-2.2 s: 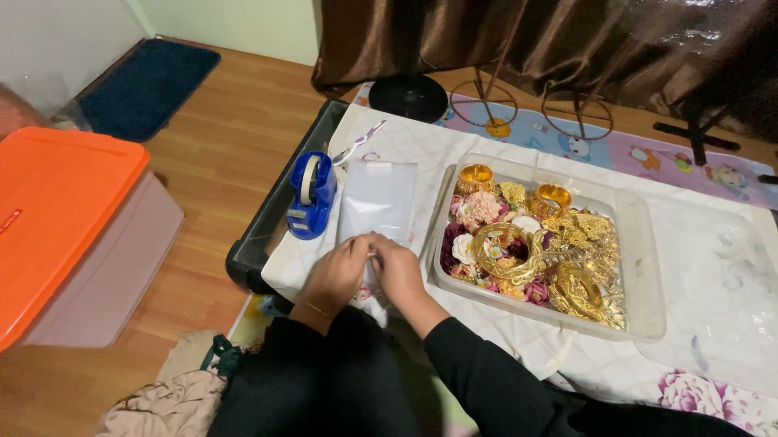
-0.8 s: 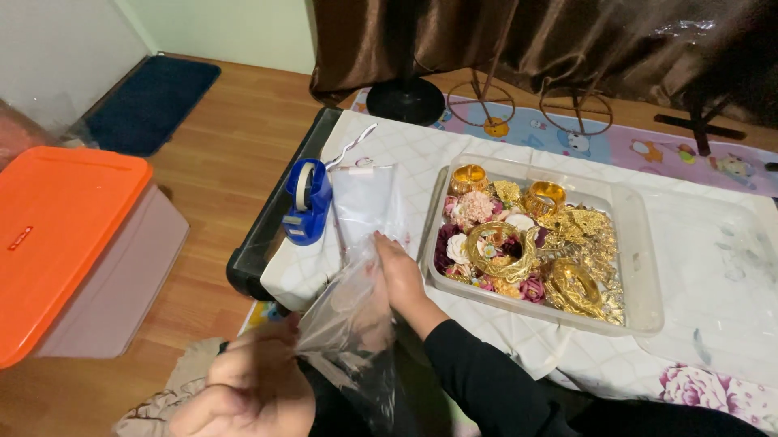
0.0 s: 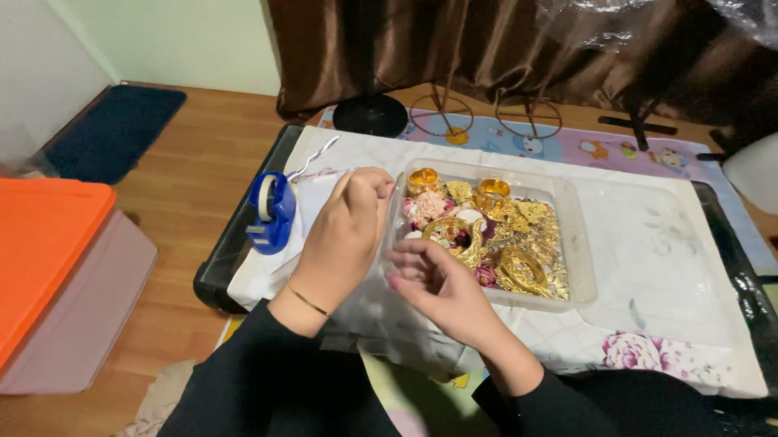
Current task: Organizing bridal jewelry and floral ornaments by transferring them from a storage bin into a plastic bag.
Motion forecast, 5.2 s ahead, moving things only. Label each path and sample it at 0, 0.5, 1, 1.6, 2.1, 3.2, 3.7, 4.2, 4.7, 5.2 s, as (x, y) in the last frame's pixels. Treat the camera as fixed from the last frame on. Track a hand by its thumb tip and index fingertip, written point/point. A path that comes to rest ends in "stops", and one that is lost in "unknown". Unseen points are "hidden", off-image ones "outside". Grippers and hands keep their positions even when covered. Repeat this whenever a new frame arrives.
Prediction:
clear plastic bag: (395, 297) (447, 284) (484, 242) (489, 225) (475, 247) (486, 232) (479, 221) (483, 225) stops
left hand: (385, 188)/(380, 200) (408, 215)/(431, 181) (438, 223)/(453, 187) (435, 217)/(438, 203) (424, 225)/(417, 208) (427, 232)/(438, 204) (431, 206)/(427, 182) (419, 198)/(417, 184) (450, 221)/(456, 200) (473, 285)/(486, 267)
right hand: (392, 287)/(395, 243) (501, 234)/(493, 234) (546, 197)/(550, 203) (506, 146)/(489, 130) (510, 257)/(515, 233) (524, 148)/(521, 148) (486, 266)/(479, 238) (491, 309)/(489, 273) (503, 282)/(496, 257) (503, 286)/(495, 261)

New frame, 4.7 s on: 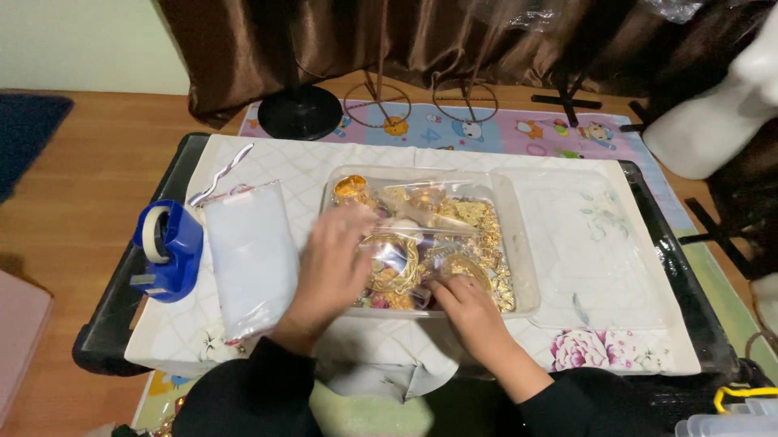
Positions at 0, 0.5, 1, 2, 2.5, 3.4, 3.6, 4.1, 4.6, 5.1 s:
clear plastic bag: (413, 243) (411, 244) (416, 247) (418, 247) (417, 245) (406, 238) (393, 227) (384, 228) (390, 243) (381, 234)
left hand: (371, 248)/(376, 223) (405, 316)/(417, 292) (409, 318)/(404, 309) (393, 296)/(382, 296) (387, 270)/(382, 271) (393, 282)/(399, 264) (397, 286)/(401, 284) (404, 315)/(397, 310) (440, 365)/(433, 361) (442, 382)/(440, 374)
right hand: (438, 306)/(428, 279) (436, 313)/(426, 286) (440, 310)/(434, 297) (417, 333)/(409, 321) (429, 316)/(418, 296) (395, 313)/(387, 272) (372, 310)/(379, 290) (356, 272)/(367, 233) (361, 232)/(375, 217) (366, 214)/(377, 167)

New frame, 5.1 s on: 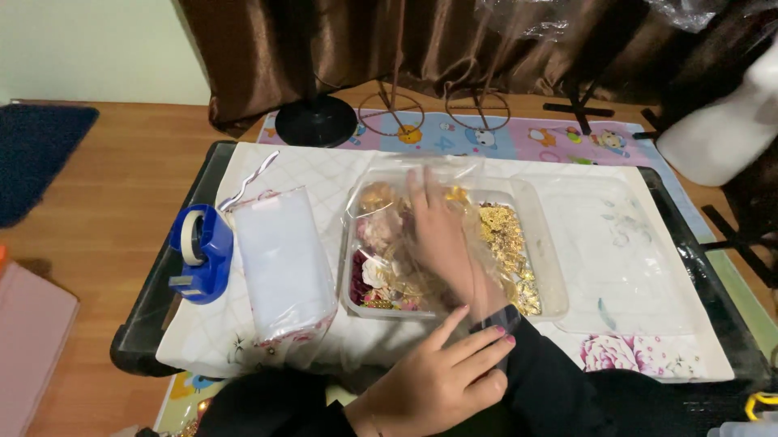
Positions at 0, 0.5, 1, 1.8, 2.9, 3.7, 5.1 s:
clear plastic bag: (423, 237) (443, 250) (439, 237) (409, 241) (404, 226) (373, 198) (348, 185)
left hand: (496, 381)/(493, 373) (511, 414)/(509, 403) (428, 308)/(417, 274) (405, 253)/(368, 205) (469, 302)/(472, 291) (384, 244)/(394, 223) (370, 268)/(402, 224)
right hand: (401, 218)/(413, 172) (378, 212)/(408, 164) (412, 238)/(431, 165) (415, 225)/(463, 176) (400, 228)/(436, 164) (398, 243)/(377, 206) (450, 243)/(440, 232)

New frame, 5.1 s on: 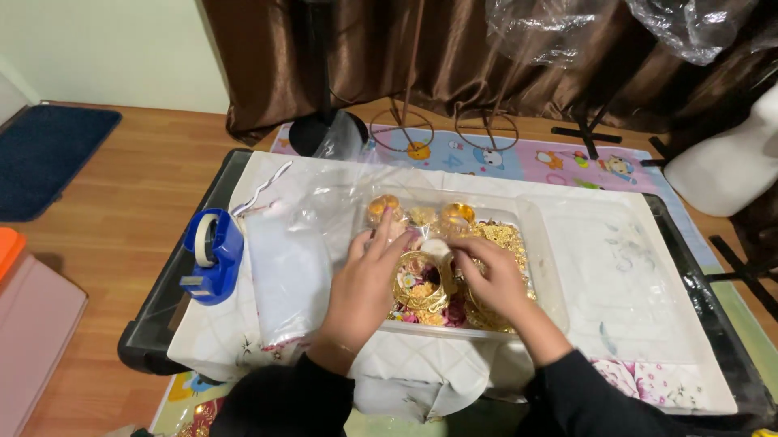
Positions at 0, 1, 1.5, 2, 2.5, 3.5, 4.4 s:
clear plastic bag: (359, 194) (343, 186) (370, 213) (420, 237) (447, 266) (434, 275) (437, 265)
large ornate gold bangle: (421, 279) (430, 270) (440, 304) (442, 263) (417, 260) (361, 258) (387, 251)
left hand: (375, 275)/(408, 234) (352, 248)/(363, 196) (387, 265)/(416, 218) (463, 296)/(492, 267) (535, 391)/(583, 364) (525, 395)/(579, 370) (456, 290)/(499, 242)
right hand: (454, 256)/(445, 244) (451, 273)/(457, 265) (464, 284)/(456, 295) (478, 275)/(468, 272) (445, 269)/(441, 273) (387, 253)/(392, 266) (526, 307)/(502, 279)

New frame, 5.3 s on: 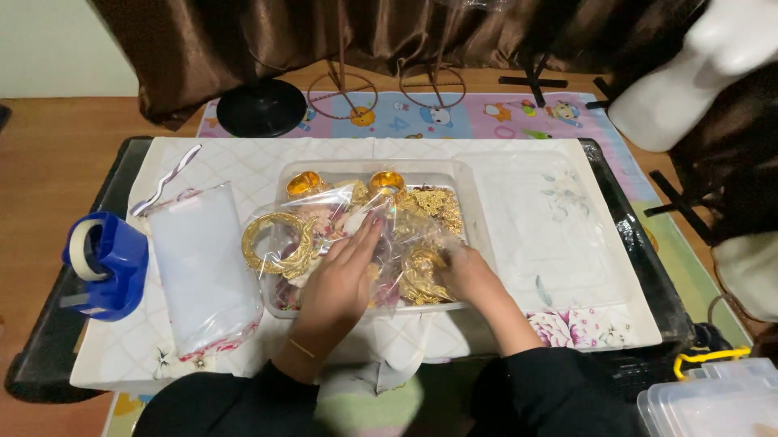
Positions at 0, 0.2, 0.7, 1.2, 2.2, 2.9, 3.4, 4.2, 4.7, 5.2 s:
clear plastic bag: (346, 243) (348, 244) (349, 247) (352, 251) (353, 258) (347, 281) (365, 297) (391, 307) (366, 319) (381, 317)
large ornate gold bangle: (278, 244) (276, 244) (275, 246) (269, 249) (264, 257) (247, 268) (262, 259) (296, 257) (271, 267) (306, 255)
large ornate gold bangle: (427, 273) (424, 274) (440, 261) (485, 241) (438, 290) (355, 250) (350, 224) (327, 223) (334, 216) (339, 213)
left hand: (357, 267)/(383, 221) (344, 266)/(369, 220) (326, 266)/(348, 215) (313, 267)/(332, 214) (382, 326)/(424, 272) (420, 408)/(465, 345) (479, 432)/(508, 410) (512, 417)/(509, 423) outside (298, 251)/(285, 226)
right hand: (434, 276)/(442, 263) (431, 275)/(447, 263) (462, 249)/(463, 241) (508, 232)/(503, 224) (456, 268)/(446, 270) (381, 244)/(380, 220) (369, 225)/(380, 212) (343, 243)/(351, 241) (347, 239)/(364, 208) (354, 227)/(375, 204)

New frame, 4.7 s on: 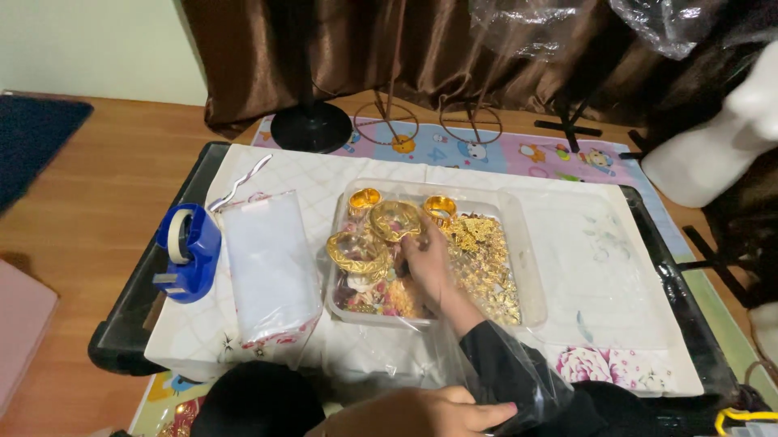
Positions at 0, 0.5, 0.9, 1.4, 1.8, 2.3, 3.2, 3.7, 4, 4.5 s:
clear plastic bag: (438, 310) (430, 319) (426, 316) (426, 320) (419, 323) (414, 312) (407, 314) (418, 321) (417, 325) (408, 298)
large ornate gold bangle: (357, 252) (366, 252) (366, 252) (359, 249) (358, 250) (348, 246) (354, 244) (351, 237) (350, 235) (354, 226)
left hand: outside/(505, 425) (361, 247)/(348, 224) (347, 255)/(344, 225) (393, 261)/(380, 252) (395, 264)/(377, 255) (366, 270)/(365, 257) (347, 236)/(334, 208) (349, 246)/(308, 215) (344, 254)/(319, 214) (367, 247)/(360, 215)
right hand: (406, 242)/(422, 215) (411, 232)/(431, 213) (413, 235)/(429, 213) (396, 242)/(403, 227) (398, 244)/(402, 231) (399, 245)/(403, 234) (408, 282)/(405, 239) outside/(438, 420) (534, 396)/(508, 380) (412, 252)/(404, 220)

